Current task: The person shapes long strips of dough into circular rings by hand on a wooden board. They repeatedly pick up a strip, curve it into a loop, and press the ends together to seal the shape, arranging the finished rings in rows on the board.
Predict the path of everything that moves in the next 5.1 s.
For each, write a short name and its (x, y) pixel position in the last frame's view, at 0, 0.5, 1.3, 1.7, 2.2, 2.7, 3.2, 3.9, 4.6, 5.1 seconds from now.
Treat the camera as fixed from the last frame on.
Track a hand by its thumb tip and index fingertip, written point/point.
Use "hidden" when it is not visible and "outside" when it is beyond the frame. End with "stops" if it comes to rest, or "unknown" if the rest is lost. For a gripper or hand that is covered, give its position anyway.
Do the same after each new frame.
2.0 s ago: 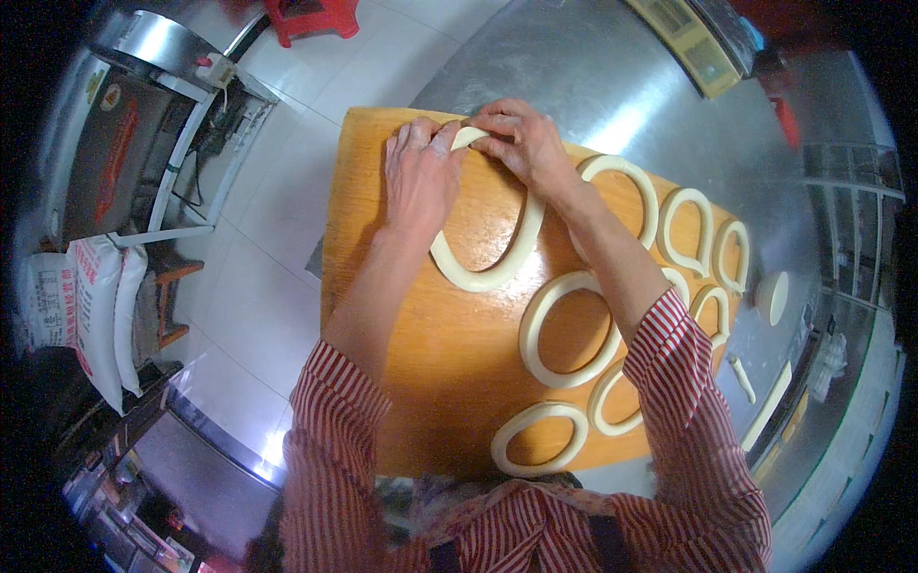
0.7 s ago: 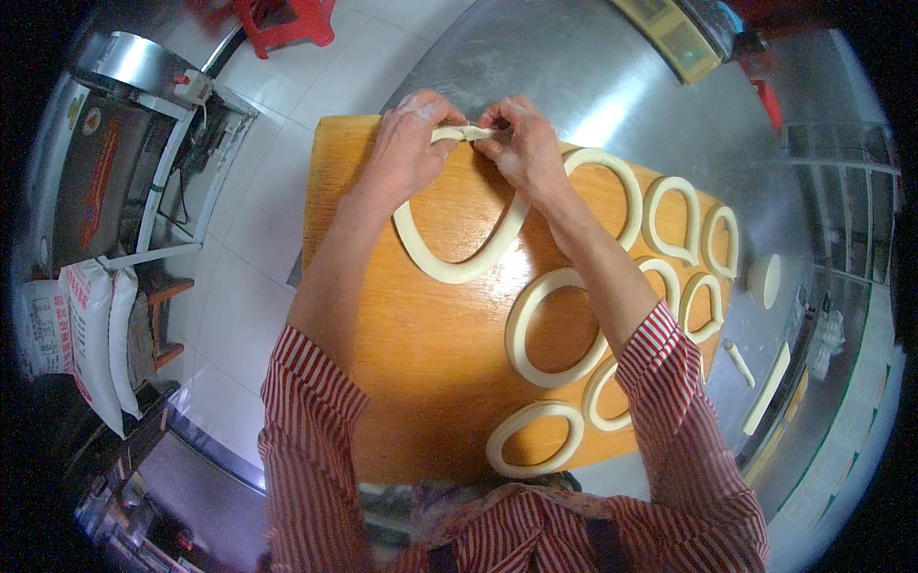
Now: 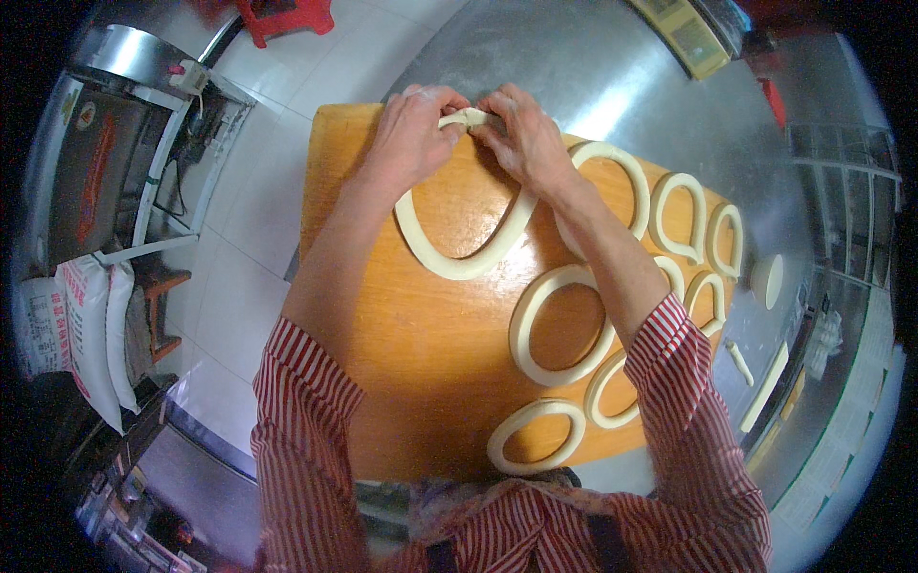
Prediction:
left hand: (453, 125)/(459, 106) (453, 137)/(458, 97) (458, 141)/(465, 106) (462, 140)/(474, 109) (464, 136)/(467, 103) (428, 184)/(420, 150) (447, 140)/(442, 110) (446, 138)/(449, 102) (427, 161)/(413, 100) (410, 180)/(389, 126)
right hand: (479, 129)/(482, 113) (477, 133)/(479, 106) (481, 146)/(481, 115) (492, 148)/(495, 121) (519, 196)/(517, 155) (511, 198)/(522, 159) (485, 138)/(487, 111) (470, 137)/(472, 116) (502, 155)/(505, 124) (442, 137)/(430, 112)

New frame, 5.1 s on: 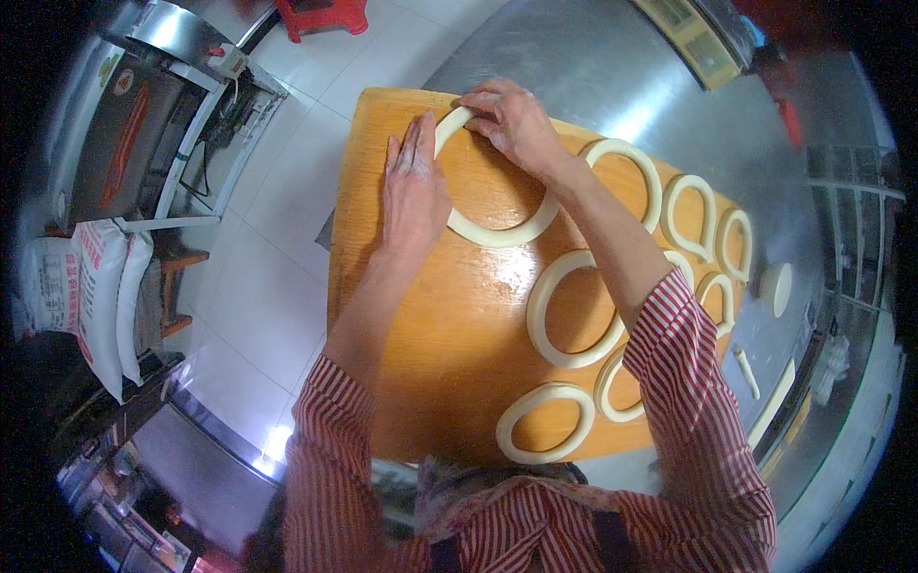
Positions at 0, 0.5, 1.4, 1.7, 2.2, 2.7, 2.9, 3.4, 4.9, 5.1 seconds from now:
pale dough ring: (498, 239) (496, 218) stops
long pale dough strip: (747, 372) (747, 372) (747, 372) (742, 369) (727, 386) (729, 390) (702, 425) (707, 435) (704, 420) (705, 422)
left hand: (441, 160)/(426, 108) (462, 178)/(462, 140) (684, 384)/(718, 355) (723, 367)/(741, 344) (697, 386)/(717, 365) (702, 380)/(707, 370) (674, 413)/(686, 398) (667, 419)/(677, 411) (659, 420)/(674, 403) (658, 419)/(674, 403)
right hand: (473, 124)/(463, 101) (498, 183)/(491, 162) (726, 381)/(739, 369) (735, 377)/(745, 360) (716, 402)/(728, 386) (734, 408)/(737, 397) (717, 436)/(722, 422) (672, 427)/(685, 413) (695, 422)/(700, 414) (702, 424)/(706, 416)

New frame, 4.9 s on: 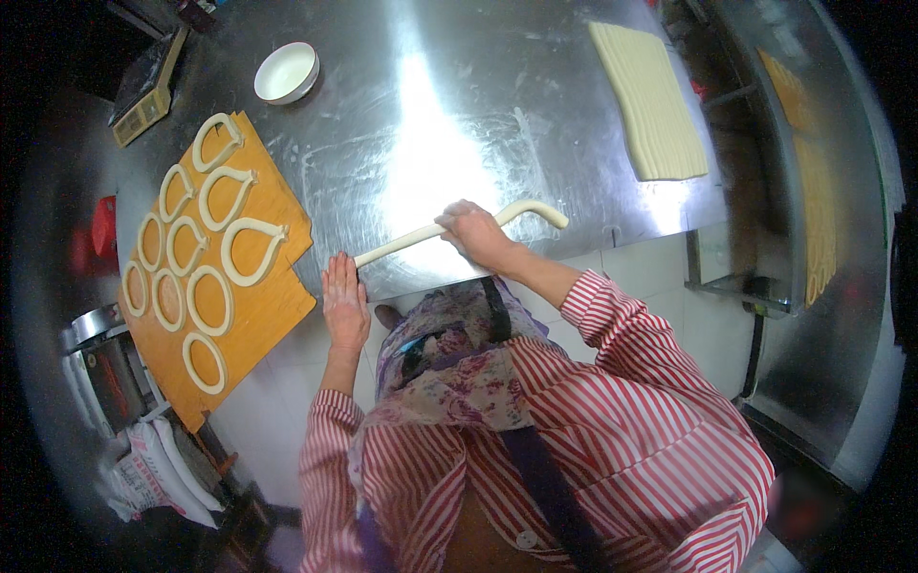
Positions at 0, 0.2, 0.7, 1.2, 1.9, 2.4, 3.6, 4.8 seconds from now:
long pale dough strip: (442, 226) (448, 225) (454, 222) (480, 215) (453, 224) (445, 232) (148, 323) (147, 320)
left hand: (359, 284)/(348, 256) (356, 284)/(346, 256) (354, 279)/(341, 253) (532, 254)/(545, 219) (476, 250)/(482, 214) (368, 265)/(369, 264) (170, 346)/(164, 349) (182, 369)/(177, 359)
right hand: (444, 237)/(438, 223) (475, 226)/(472, 213) (554, 219)/(557, 210) (568, 228)/(571, 213) (573, 233)/(577, 220) (559, 232)/(558, 231) (180, 322)/(175, 311) (185, 348)/(178, 344)

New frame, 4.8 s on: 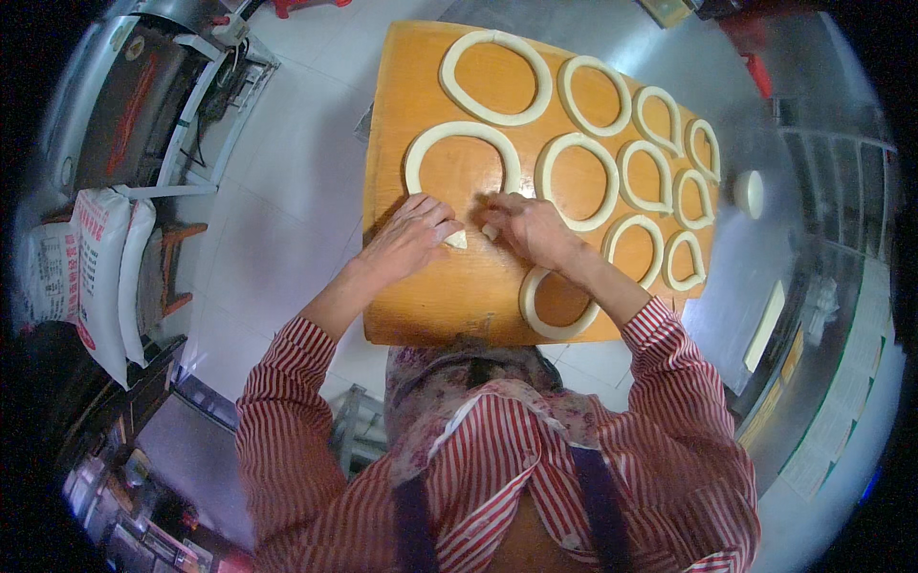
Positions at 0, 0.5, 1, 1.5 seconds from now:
left hand: (448, 248)/(456, 228) (450, 218)/(452, 199) (437, 199)/(449, 181) (444, 187)/(442, 183)
right hand: (502, 234)/(485, 214) (456, 223)/(461, 189) (445, 200)/(458, 171) (444, 205)/(459, 163)

